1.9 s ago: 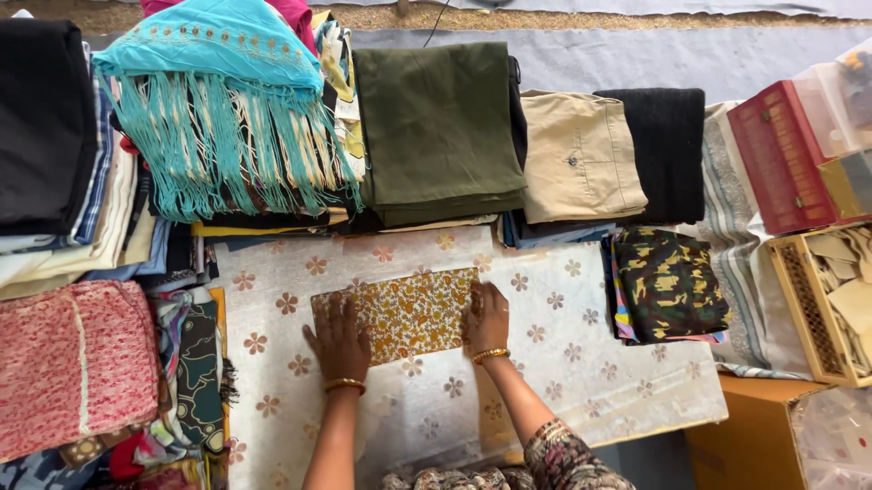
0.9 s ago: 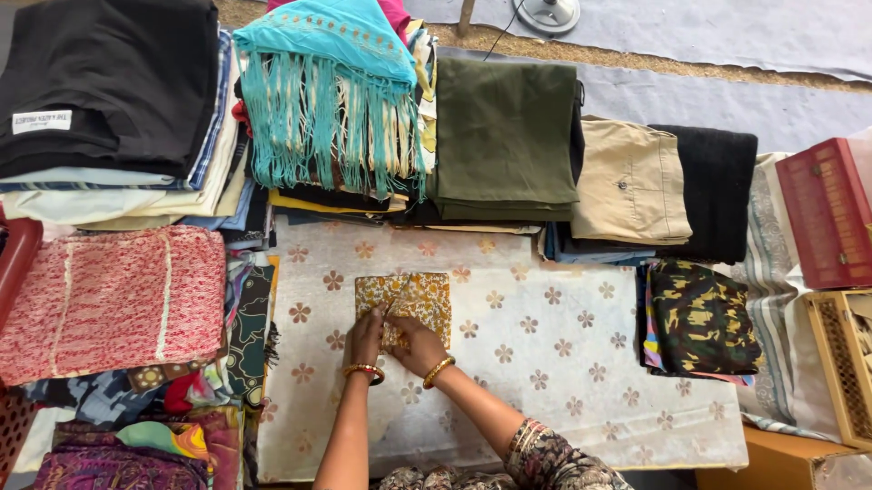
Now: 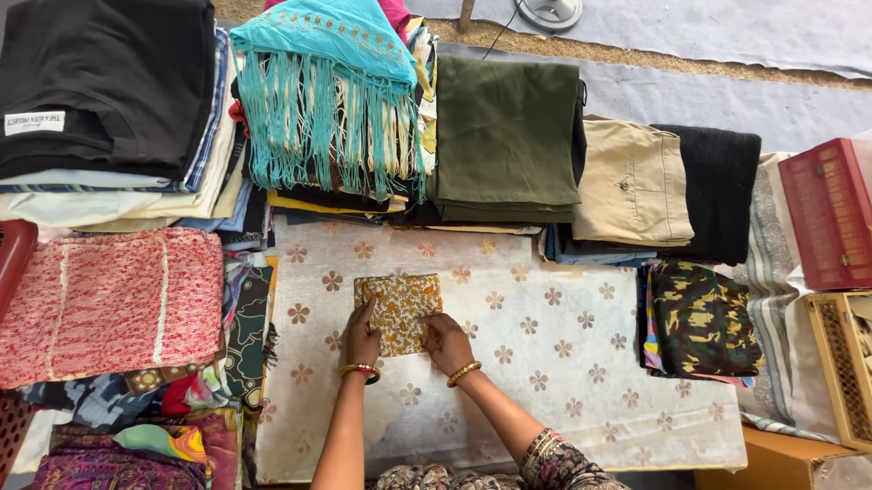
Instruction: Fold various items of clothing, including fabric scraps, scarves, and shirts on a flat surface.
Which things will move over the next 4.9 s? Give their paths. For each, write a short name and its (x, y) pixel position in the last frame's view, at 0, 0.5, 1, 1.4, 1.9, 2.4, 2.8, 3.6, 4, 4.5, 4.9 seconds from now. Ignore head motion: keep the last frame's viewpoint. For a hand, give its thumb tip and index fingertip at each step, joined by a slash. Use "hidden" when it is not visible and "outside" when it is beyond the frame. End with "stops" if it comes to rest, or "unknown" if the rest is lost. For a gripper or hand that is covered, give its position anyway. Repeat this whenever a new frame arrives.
yellow floral patterned cloth: (399, 313) (404, 311) (398, 310) (398, 310) (398, 310) (398, 310) (400, 311) (378, 326) (359, 374) outside outside
left hand: (378, 333)/(373, 296) (389, 314)/(396, 295) (395, 323)/(389, 294) (436, 312)/(436, 286) (400, 313)/(390, 278) (372, 323)/(342, 303) (369, 323)/(359, 320) (365, 353)/(373, 331) (332, 387)/(325, 381) outside (49, 470)/(35, 471)
right hand: (425, 340)/(421, 321) (426, 340)/(415, 320) (408, 357)/(413, 316) (411, 363)/(418, 326) (409, 371)/(412, 331) (417, 370)/(418, 331) (422, 378)/(415, 345) (415, 347)/(407, 336) (401, 340)/(396, 330) (281, 475)/(259, 424) outside/(173, 470)

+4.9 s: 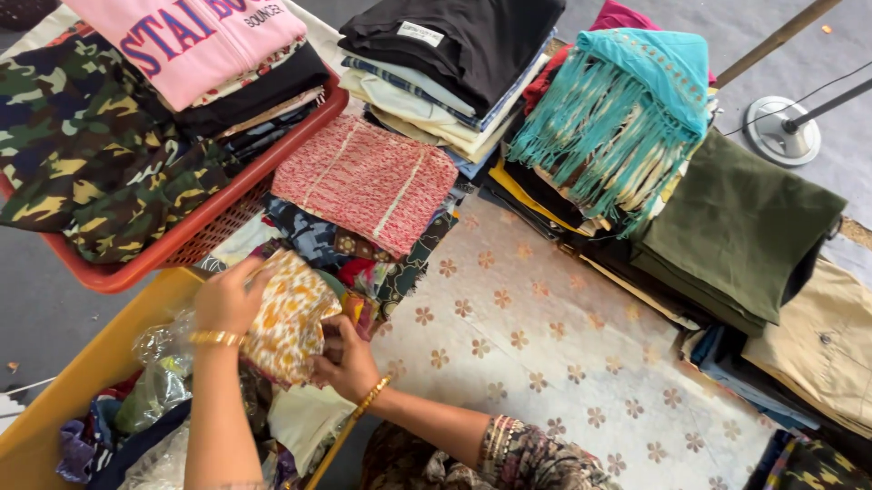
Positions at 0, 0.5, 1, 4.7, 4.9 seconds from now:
yellow floral patterned cloth: (286, 320) (291, 295) (288, 304) hidden (382, 360)
white garment with drawstring: hidden hidden hidden outside (608, 469)
left hand: (274, 270)/(263, 264) (343, 308)/(325, 272) (345, 298)/(301, 267) unknown
right hand: (311, 359)/(321, 327) (380, 360)/(389, 316) (410, 379)/(415, 340) outside/(719, 476) outside

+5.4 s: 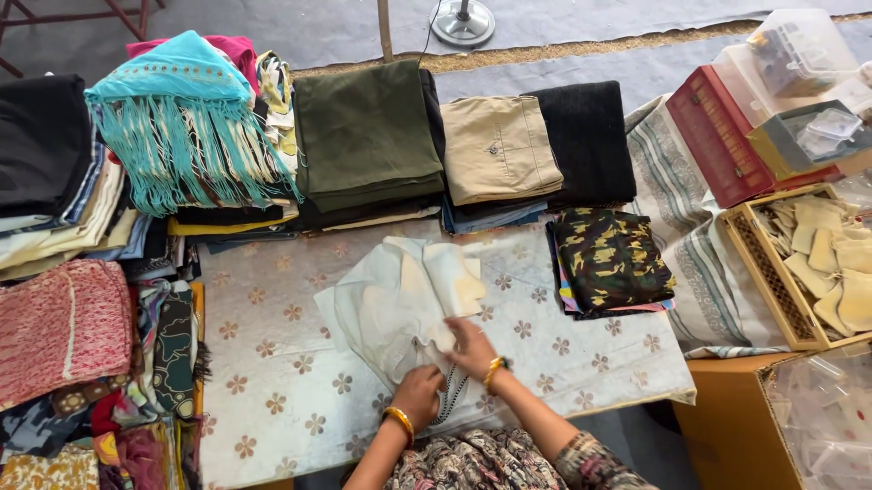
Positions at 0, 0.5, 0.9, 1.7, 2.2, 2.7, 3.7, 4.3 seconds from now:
white garment with drawstring: (402, 310) (386, 311) (326, 353) (355, 320) (381, 309) (377, 356) (386, 359) (377, 356)
left hand: (432, 392)/(438, 385) (388, 355)/(378, 340) (359, 328)/(352, 312) (334, 400)/(334, 383) (351, 410)/(346, 400) (248, 458)/(244, 444) (241, 421)/(217, 393) (237, 407)/(222, 387)
right hand: (447, 352)/(447, 321) (399, 383)/(388, 342) (451, 336)/(466, 295) (501, 317)/(486, 291) (519, 301)/(516, 280) (549, 301)/(546, 292) (585, 257)/(578, 259) (553, 267)/(552, 262)

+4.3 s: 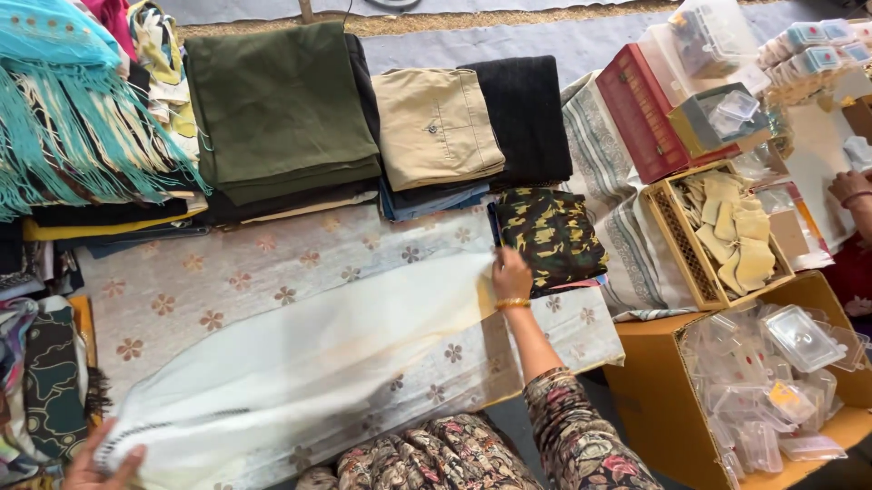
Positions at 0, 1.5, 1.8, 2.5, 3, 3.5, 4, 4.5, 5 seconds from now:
white garment with drawstring: (313, 367) (308, 343) (335, 309) (379, 326) (368, 308) (366, 314) (330, 324) (314, 323) (321, 328)
left hand: (143, 445)/(120, 424) (34, 466)/(35, 449) (60, 481)/(52, 464) (222, 398)/(181, 401) (173, 376)/(159, 364) (284, 358)/(286, 348) (319, 332)/(312, 317) (260, 366)/(241, 333) (335, 334)/(326, 304)
right hand: (497, 258)/(496, 253) (547, 231)/(546, 229) (602, 228)/(598, 224) (548, 269)/(570, 261) (562, 237)/(570, 234) (500, 262)/(507, 257) (356, 355)/(353, 334) (366, 338)/(367, 314) (341, 331)/(332, 300)

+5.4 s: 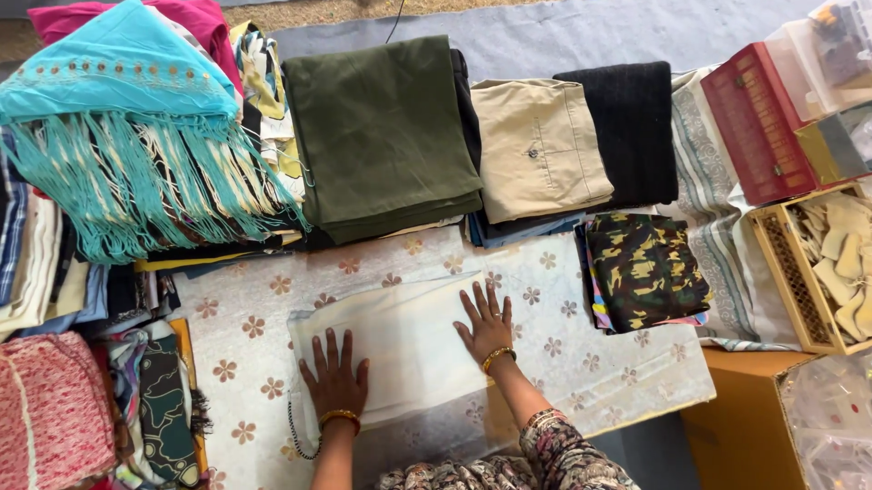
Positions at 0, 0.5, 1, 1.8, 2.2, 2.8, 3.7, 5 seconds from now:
white garment with drawstring: (395, 347) (395, 347) (396, 355) (441, 348) (444, 347) (442, 354) (443, 348) (442, 342)
left hand: (366, 360)/(347, 331) (364, 363)/(345, 333) (308, 400)/(277, 389) (381, 456)/(349, 440) (365, 452)/(358, 452) (379, 451)/(373, 443) (398, 419)/(405, 404) (408, 414)/(405, 403)
right hand: (455, 324)/(462, 291) (457, 327)/(463, 294) (480, 342)/(500, 315) (415, 429)/(402, 415) (416, 415)/(396, 404) (415, 402)/(409, 398) (420, 447)/(414, 438) (457, 395)/(459, 393)

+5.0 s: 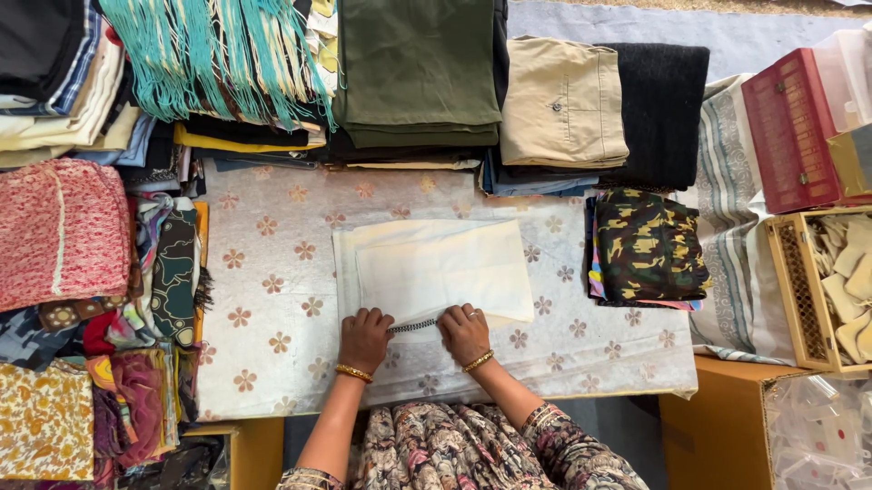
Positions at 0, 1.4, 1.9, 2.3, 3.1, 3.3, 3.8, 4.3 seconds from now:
white garment with drawstring: (433, 272) (432, 283) (405, 270) (388, 281) (394, 275) (393, 278) (391, 278) (402, 287)
left hand: (392, 334)/(391, 322) (428, 320)/(422, 286) (365, 288)/(378, 276) (363, 296)/(354, 277) (361, 299)/(343, 287) (362, 290)/(337, 279) (384, 298)/(385, 284) (353, 331)/(336, 328)
right hand: (439, 323)/(441, 321) (507, 303)/(532, 278) (401, 327)/(403, 296) (397, 318)/(395, 293) (370, 332)/(366, 293) (370, 339)/(366, 292) (410, 309)/(410, 294) (464, 329)/(458, 315)

